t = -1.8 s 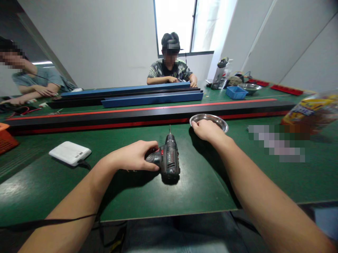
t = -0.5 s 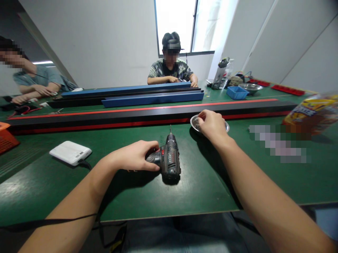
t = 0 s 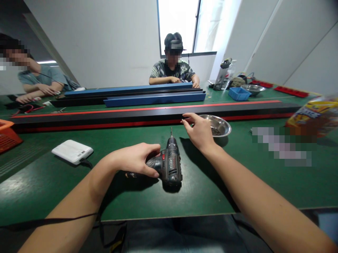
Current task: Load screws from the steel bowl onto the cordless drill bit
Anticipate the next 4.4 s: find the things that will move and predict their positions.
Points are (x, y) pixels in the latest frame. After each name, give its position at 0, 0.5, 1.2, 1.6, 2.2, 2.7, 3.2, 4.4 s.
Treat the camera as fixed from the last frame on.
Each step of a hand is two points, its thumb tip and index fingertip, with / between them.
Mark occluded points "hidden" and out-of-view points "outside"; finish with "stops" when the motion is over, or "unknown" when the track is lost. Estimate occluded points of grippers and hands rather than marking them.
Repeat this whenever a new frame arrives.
black cordless drill: (170, 165) (169, 170) (169, 170) (170, 170) (170, 169) (170, 169) (169, 169) (168, 151)
small dark screw: (182, 121) (174, 128) (174, 127) (174, 126) (174, 129) (173, 130) (173, 130) hidden
left hand: (158, 178)/(159, 161) (157, 185)/(157, 166) (157, 184)/(159, 165) (157, 184)/(158, 165) (157, 184)/(158, 165) (156, 184)/(158, 165) (156, 183)/(159, 165) (159, 160)/(157, 150)
right hand: (184, 121)/(181, 116) (175, 128)/(173, 128) (175, 126)/(174, 127) (176, 125)/(174, 127) (176, 122)/(173, 131) (176, 123)/(173, 128) (175, 123)/(171, 131) (172, 131)/(169, 132)

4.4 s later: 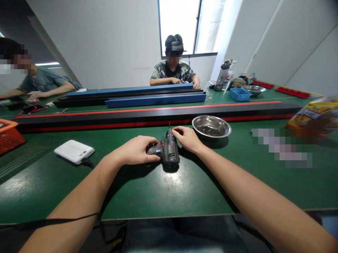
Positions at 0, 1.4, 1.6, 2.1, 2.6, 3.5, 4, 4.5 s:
black cordless drill: (168, 150) (168, 150) (168, 150) (170, 157) stops
left hand: (160, 159)/(158, 149) (161, 158)/(157, 150) (160, 158)/(156, 150) (161, 167)/(157, 157) stops
right hand: (172, 131)/(170, 132) (171, 131)/(169, 131) (171, 132)/(169, 131) (194, 119)/(197, 118) (190, 125)/(197, 134) (200, 121)/(200, 122) (201, 123)/(197, 122) (191, 121)/(189, 121)

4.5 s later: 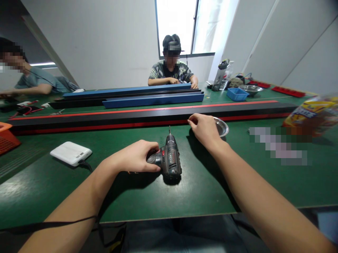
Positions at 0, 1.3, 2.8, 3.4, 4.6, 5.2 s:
black cordless drill: (170, 159) (168, 171) (168, 171) (168, 171) (170, 160) (168, 152)
small dark screw: (188, 121) (174, 130) (174, 130) (174, 130) hidden hidden
left hand: (160, 170)/(157, 159) (154, 183)/(157, 166) (154, 183)/(157, 166) (155, 183)/(158, 166) (158, 171)/(155, 159) (159, 162)/(155, 151)
right hand: (189, 121)/(187, 122) (176, 124)/(173, 133) (176, 124)/(172, 131) (176, 124)/(172, 131) (175, 126)/(172, 131) (170, 130)/(168, 135)

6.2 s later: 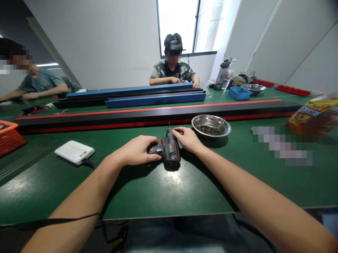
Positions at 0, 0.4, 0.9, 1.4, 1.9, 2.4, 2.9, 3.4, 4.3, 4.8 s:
black cordless drill: (170, 150) (169, 150) (170, 150) (169, 156) (170, 158) stops
left hand: (161, 158)/(157, 149) (161, 158)/(157, 150) (161, 158)/(157, 150) (160, 166)/(156, 155) (160, 169)/(156, 157) stops
right hand: (172, 130)/(170, 131) (172, 130)/(170, 131) (172, 131)/(170, 131) (192, 119)/(197, 122) (192, 123)/(202, 129) (189, 123)/(199, 132) (191, 123)/(199, 131) (193, 122)/(199, 127) (201, 123)/(197, 120) (195, 125)/(196, 132)

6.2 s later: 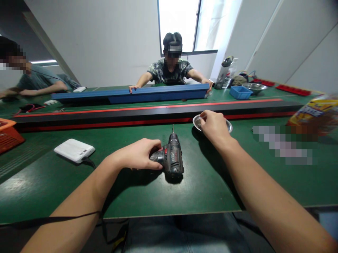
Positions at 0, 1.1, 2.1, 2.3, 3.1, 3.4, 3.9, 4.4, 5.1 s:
black cordless drill: (172, 158) (171, 157) (171, 156) (171, 157) (172, 157) (172, 156) (170, 147) stops
left hand: (162, 168)/(159, 155) (162, 167)/(158, 155) (161, 167)/(158, 154) (160, 166)/(157, 154) (162, 167)/(158, 155) (161, 167)/(157, 154) (161, 156)/(160, 146) stops
right hand: (202, 119)/(200, 118) (176, 128)/(174, 129) (180, 114)/(173, 123) (178, 112)/(171, 122) (178, 113)/(171, 120) (176, 115)/(172, 123) (174, 118)/(171, 125) (172, 120)/(170, 127) (171, 122)/(171, 126)

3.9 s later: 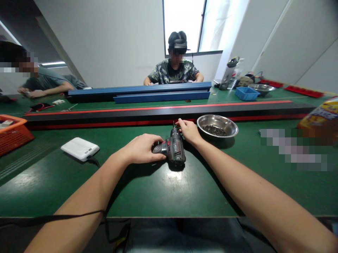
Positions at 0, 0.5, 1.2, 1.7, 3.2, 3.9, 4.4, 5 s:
black cordless drill: (174, 148) (174, 148) (173, 148) (173, 159) (175, 162) stops
left hand: (165, 157)/(163, 147) (166, 157)/(162, 148) (164, 157)/(161, 147) (162, 171)/(158, 158) (165, 174)/(162, 158) stops
right hand: (178, 119)/(175, 126) (176, 121)/(174, 127) (176, 123)/(175, 127) (191, 119)/(203, 125) (200, 116)/(204, 118) (185, 113)/(184, 110) (190, 113)/(182, 117) (187, 115)/(181, 119)

